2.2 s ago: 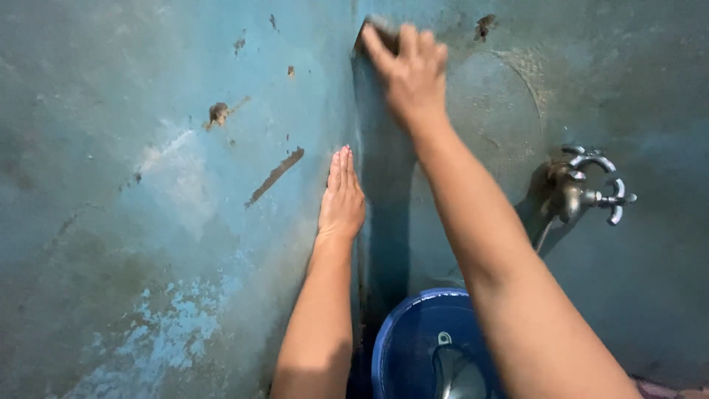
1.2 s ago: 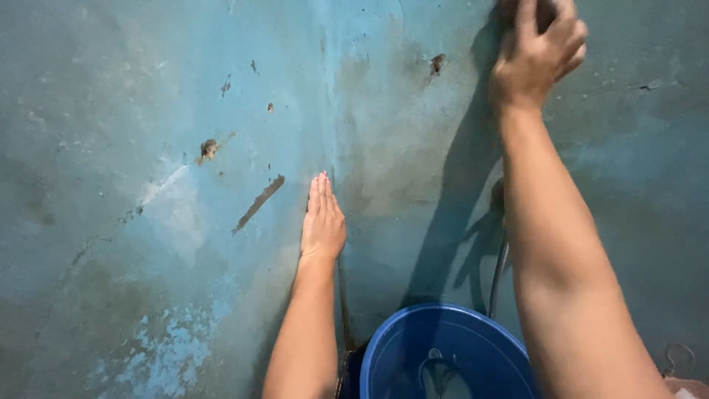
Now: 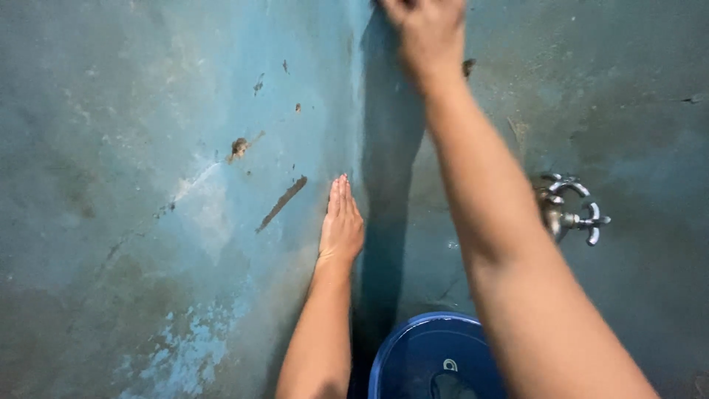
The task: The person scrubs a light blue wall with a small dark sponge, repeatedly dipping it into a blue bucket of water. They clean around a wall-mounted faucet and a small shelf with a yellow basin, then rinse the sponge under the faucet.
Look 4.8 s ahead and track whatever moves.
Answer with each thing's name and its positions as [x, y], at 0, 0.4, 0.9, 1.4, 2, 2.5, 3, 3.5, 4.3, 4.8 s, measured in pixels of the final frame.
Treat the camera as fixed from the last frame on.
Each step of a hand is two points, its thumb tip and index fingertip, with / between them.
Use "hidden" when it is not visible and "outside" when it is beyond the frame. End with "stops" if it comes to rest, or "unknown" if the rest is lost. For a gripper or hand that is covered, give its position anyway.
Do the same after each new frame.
small dark scrubbing sponge: [455, 105] [466, 126] [637, 101] [694, 79] [594, 82] [609, 28] outside outside [614, 233] [610, 174]
left hand: [357, 216]/[353, 192] [355, 218]/[352, 195] [355, 225]/[348, 202] [395, 326]/[381, 295] [486, 191]/[477, 121] [484, 177]/[476, 102] [480, 174]/[476, 101] [471, 178]/[467, 101] stops

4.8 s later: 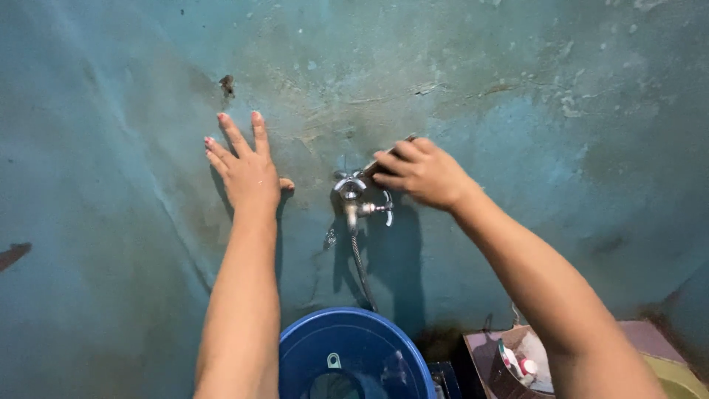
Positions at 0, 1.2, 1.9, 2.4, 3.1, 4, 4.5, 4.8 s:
small dark scrubbing sponge: [390, 161] [391, 157] [404, 149] [395, 122] [413, 197] [399, 179] [451, 152] [373, 221]
right hand: [391, 175]/[377, 179] [402, 164]/[385, 175] [408, 160]/[388, 156] [383, 144]/[373, 126] [423, 210]/[405, 204] [391, 198]/[393, 179] [429, 173]/[440, 150] [369, 242]/[371, 223]

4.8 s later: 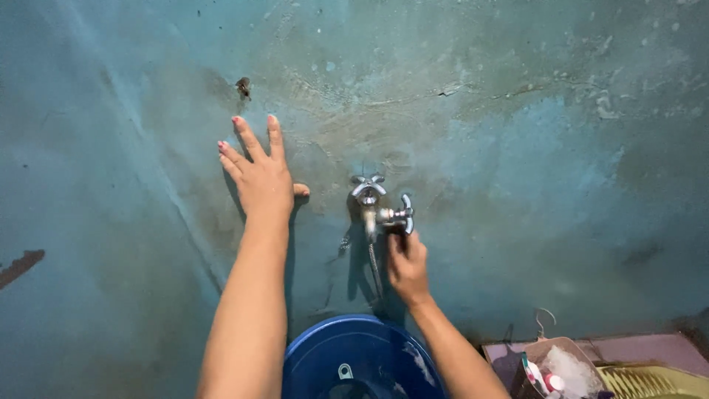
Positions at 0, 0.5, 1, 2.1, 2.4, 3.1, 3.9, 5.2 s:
small dark scrubbing sponge: [398, 229] [386, 233] [371, 234] [465, 231] [428, 228] [535, 175] [477, 256] [584, 185]
left hand: [303, 192]/[270, 118] [303, 192]/[269, 118] [302, 192]/[268, 117] [303, 192]/[269, 116] [306, 193]/[271, 117] [308, 196]/[274, 120] [303, 195]/[275, 120] [337, 169]/[343, 142]
right hand: [393, 252]/[396, 232] [374, 246]/[376, 235] [377, 249]/[372, 240] [439, 244]/[458, 226] [432, 246]/[424, 232] [508, 194]/[533, 171] [482, 260]/[473, 252] [552, 193]/[587, 180]

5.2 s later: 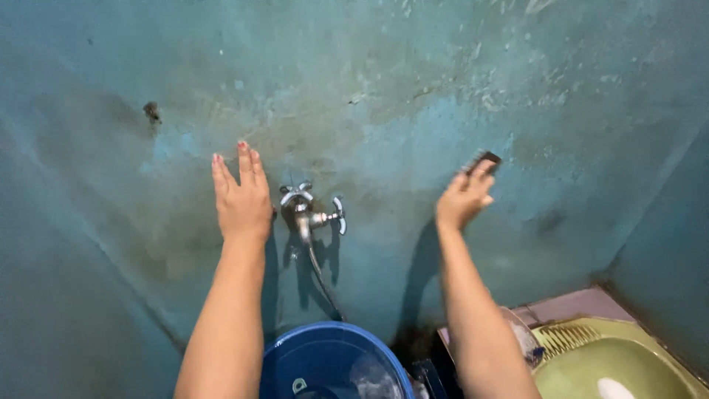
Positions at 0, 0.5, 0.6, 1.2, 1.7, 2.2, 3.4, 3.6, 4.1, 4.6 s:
small dark scrubbing sponge: [480, 168] [493, 132] [505, 164] [443, 93] [379, 124] [420, 90] [442, 48] [338, 75] [490, 80] [535, 110]
right hand: [458, 179]/[481, 164] [473, 148]/[488, 128] [484, 169]/[509, 154] [420, 116]/[429, 86] [363, 144]/[375, 116] [396, 113]/[414, 86] [413, 65]/[445, 38] [341, 104]/[336, 66] [465, 102]/[492, 77] [506, 119]/[538, 103]

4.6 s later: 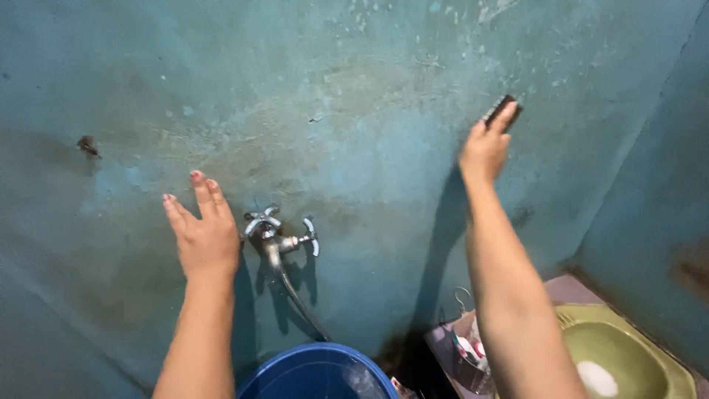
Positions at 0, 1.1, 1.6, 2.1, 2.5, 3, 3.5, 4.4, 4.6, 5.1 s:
small dark scrubbing sponge: [501, 115] [521, 162] [467, 174] [508, 161] [503, 159] [529, 156] [528, 123] [468, 95] [550, 66] [523, 39]
left hand: [207, 208]/[211, 182] [205, 209]/[208, 180] [200, 210]/[203, 180] [202, 212]/[201, 180] [215, 199]/[222, 178] [325, 236]/[307, 203] [316, 229]/[297, 235] [298, 208]/[281, 210] [299, 204]/[286, 205] [297, 206]/[287, 202]
right hand: [474, 125]/[503, 109] [504, 169]/[530, 152] [460, 181]/[478, 154] [487, 173]/[505, 147] [483, 172]/[502, 145] [511, 162]/[537, 141] [506, 134]/[535, 109] [459, 121]/[461, 94] [525, 72]/[560, 46] [497, 60]/[523, 20]

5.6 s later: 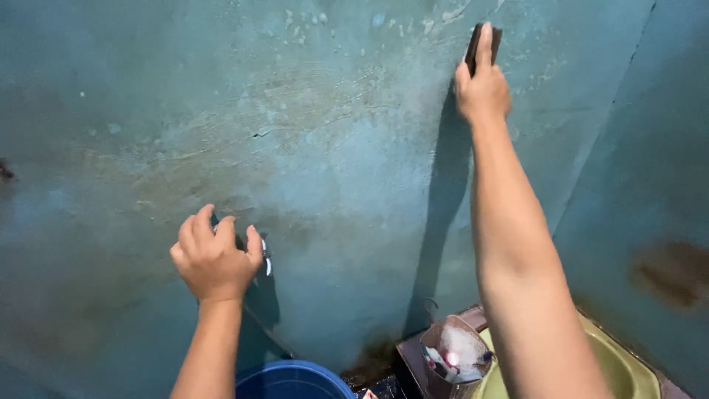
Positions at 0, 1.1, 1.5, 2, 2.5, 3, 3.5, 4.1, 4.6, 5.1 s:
small dark scrubbing sponge: [483, 48] [471, 123] [317, 196] [323, 220] [417, 260] [293, 268] [219, 298] [229, 320] [187, 305] [194, 287]
left hand: [244, 231]/[232, 228] [241, 233]/[226, 224] [229, 238]/[217, 226] [211, 241]/[215, 231] [208, 239]/[216, 232] [214, 238]/[216, 228] outside outside outside outside
right hand: [457, 67]/[480, 27] [456, 142]/[469, 107] [329, 219]/[310, 192] [321, 238]/[312, 221] [400, 262]/[425, 250] [288, 291]/[290, 271] [236, 307]/[216, 305] [254, 316]/[216, 326] [183, 327]/[185, 300] [179, 301]/[193, 281]

